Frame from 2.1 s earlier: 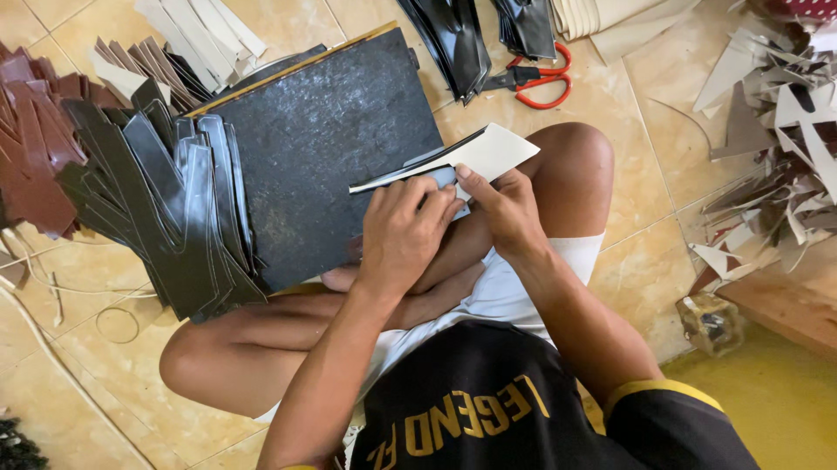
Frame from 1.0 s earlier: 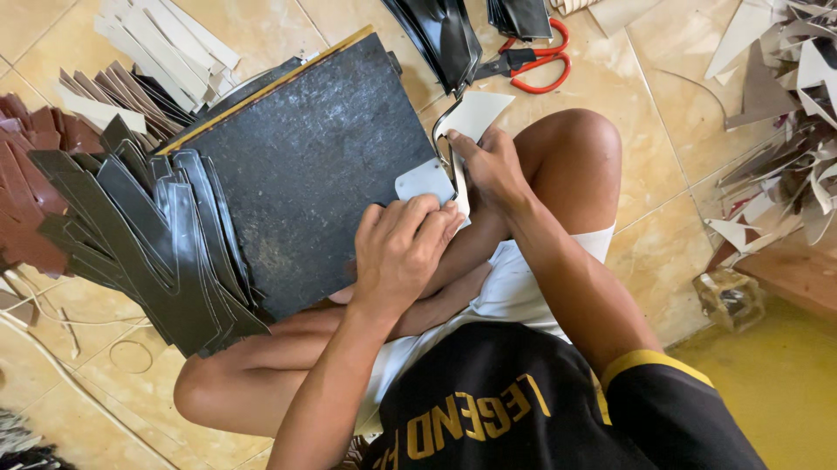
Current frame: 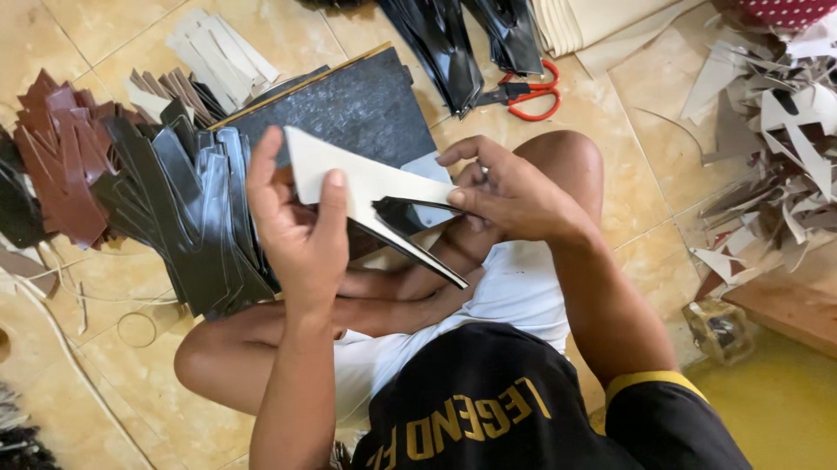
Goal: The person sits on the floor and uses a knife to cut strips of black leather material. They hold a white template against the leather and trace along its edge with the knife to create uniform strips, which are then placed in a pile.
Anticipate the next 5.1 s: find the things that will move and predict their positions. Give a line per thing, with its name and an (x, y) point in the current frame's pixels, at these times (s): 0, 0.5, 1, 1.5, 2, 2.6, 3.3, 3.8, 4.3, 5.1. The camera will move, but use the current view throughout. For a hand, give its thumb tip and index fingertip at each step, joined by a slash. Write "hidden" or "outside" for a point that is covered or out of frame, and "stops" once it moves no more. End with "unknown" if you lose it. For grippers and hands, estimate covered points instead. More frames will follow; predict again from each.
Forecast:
Y-shaped black leather piece with white backing: (366, 187) (319, 222) (303, 236) (329, 263) (414, 228) (436, 207) (460, 189) (482, 182) (543, 200) (505, 13)
left hand: (342, 175)/(282, 137) (428, 204)/(422, 172) (424, 214)/(423, 193) (440, 203)/(436, 187) (438, 205)/(431, 195) (442, 198)/(426, 196) (446, 197)/(434, 195) (442, 216)/(440, 192) (488, 206)/(475, 147) (341, 223)/(334, 195)
right hand: (451, 202)/(440, 164) (436, 189)/(436, 167) (462, 198)/(440, 184) (451, 163)/(452, 174) (458, 150)/(462, 166) (451, 142)/(461, 159) (465, 144)/(478, 141) (540, 75)/(544, 83) (640, 160)/(605, 149) (525, 22)/(524, 25)

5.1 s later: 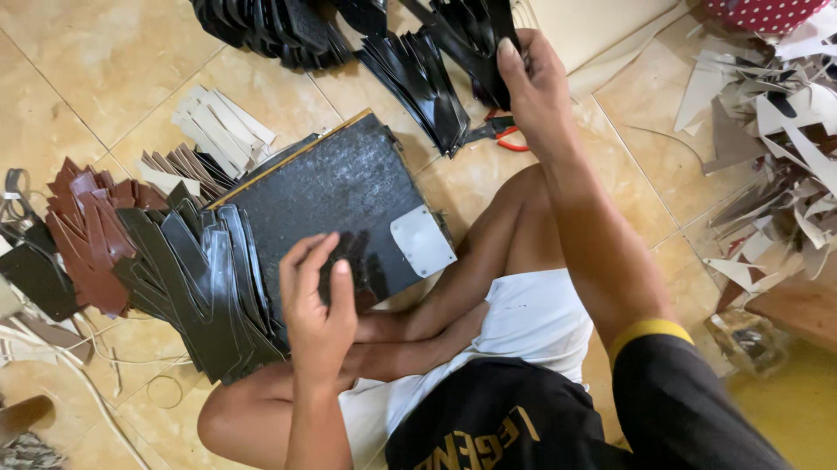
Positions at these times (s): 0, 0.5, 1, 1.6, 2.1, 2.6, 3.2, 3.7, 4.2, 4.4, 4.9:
Y-shaped black leather piece with white backing: (481, 46) (482, 27) (485, 27) (447, 15) hidden hidden hidden hidden hidden hidden hidden
Y-shaped black leather piece with white backing: (216, 324) (216, 324) (205, 287) (148, 302) (351, 271) (375, 237) (382, 239) (407, 245) (441, 231) (451, 215) (456, 216)
left hand: (340, 265)/(332, 240) (244, 329)/(222, 313) (278, 303)/(199, 298) (171, 312)/(69, 320) (209, 280)/(246, 234) (418, 232)/(401, 204) (414, 236)/(404, 221) (423, 226)/(418, 217) (424, 229)/(412, 225) (424, 227)/(413, 222) (428, 221)/(415, 219)
right hand: (503, 51)/(503, 52) (465, 83)/(515, 24) (463, 82)/(520, 29) (493, 193)/(501, 167) (388, 241)/(395, 214) (438, 215)/(452, 189) (445, 218)/(421, 208) (438, 188)/(447, 200) (449, 175)/(454, 188) (446, 167)/(456, 180) (449, 165)/(463, 173)

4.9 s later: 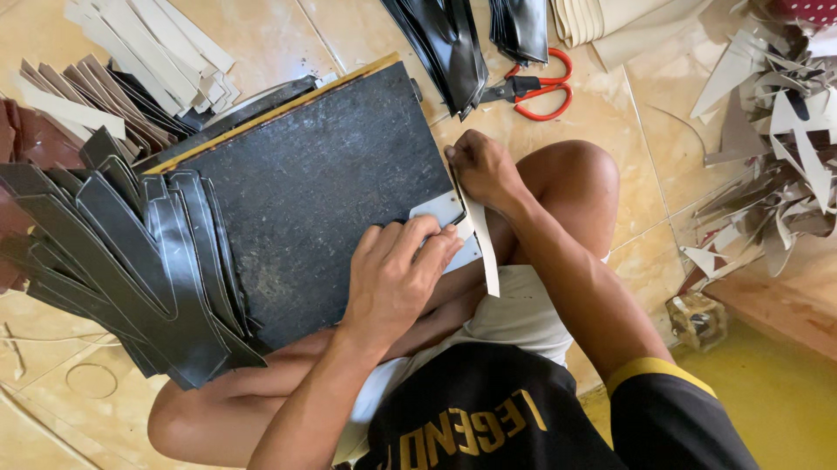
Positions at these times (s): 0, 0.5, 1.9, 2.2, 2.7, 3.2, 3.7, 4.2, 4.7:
Y-shaped black leather piece with white backing: (471, 222) (467, 225) (363, 268) (315, 279) (319, 268) (342, 278) (376, 236) (397, 214) (427, 209)
left hand: (460, 245)/(446, 244) (466, 244)/(450, 247) (356, 289)/(321, 230) (414, 278)/(405, 244) (439, 267)/(437, 254) (450, 252)/(446, 243) (447, 259)/(437, 245) (455, 247)/(444, 238) (467, 248)/(459, 233)
right hand: (449, 148)/(462, 157) (449, 146)/(462, 150) (487, 248)/(487, 225) (457, 243)/(454, 222) (488, 250)/(457, 237) (456, 199)/(457, 208) (462, 176)/(462, 191) (451, 159)/(456, 176) (487, 139)/(477, 153)

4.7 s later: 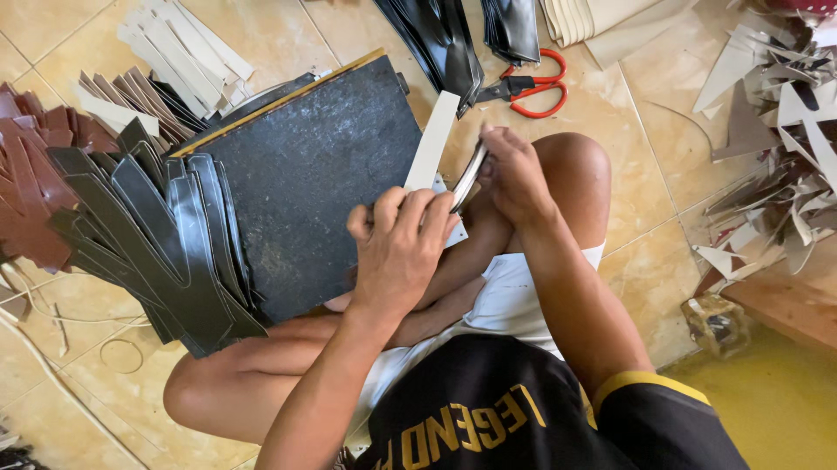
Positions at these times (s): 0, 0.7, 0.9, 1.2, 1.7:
Y-shaped black leather piece with white backing: (424, 185) (431, 199) (439, 191) (439, 217) (442, 227)
left hand: (456, 217)/(448, 201) (459, 227)/(454, 208) (468, 213)/(463, 200) (453, 234)/(445, 215) (453, 236)/(429, 198)
right hand: (486, 122)/(477, 137) (464, 165)/(465, 177) (470, 153)/(466, 166) (457, 187)/(465, 174) (462, 231)/(445, 209)

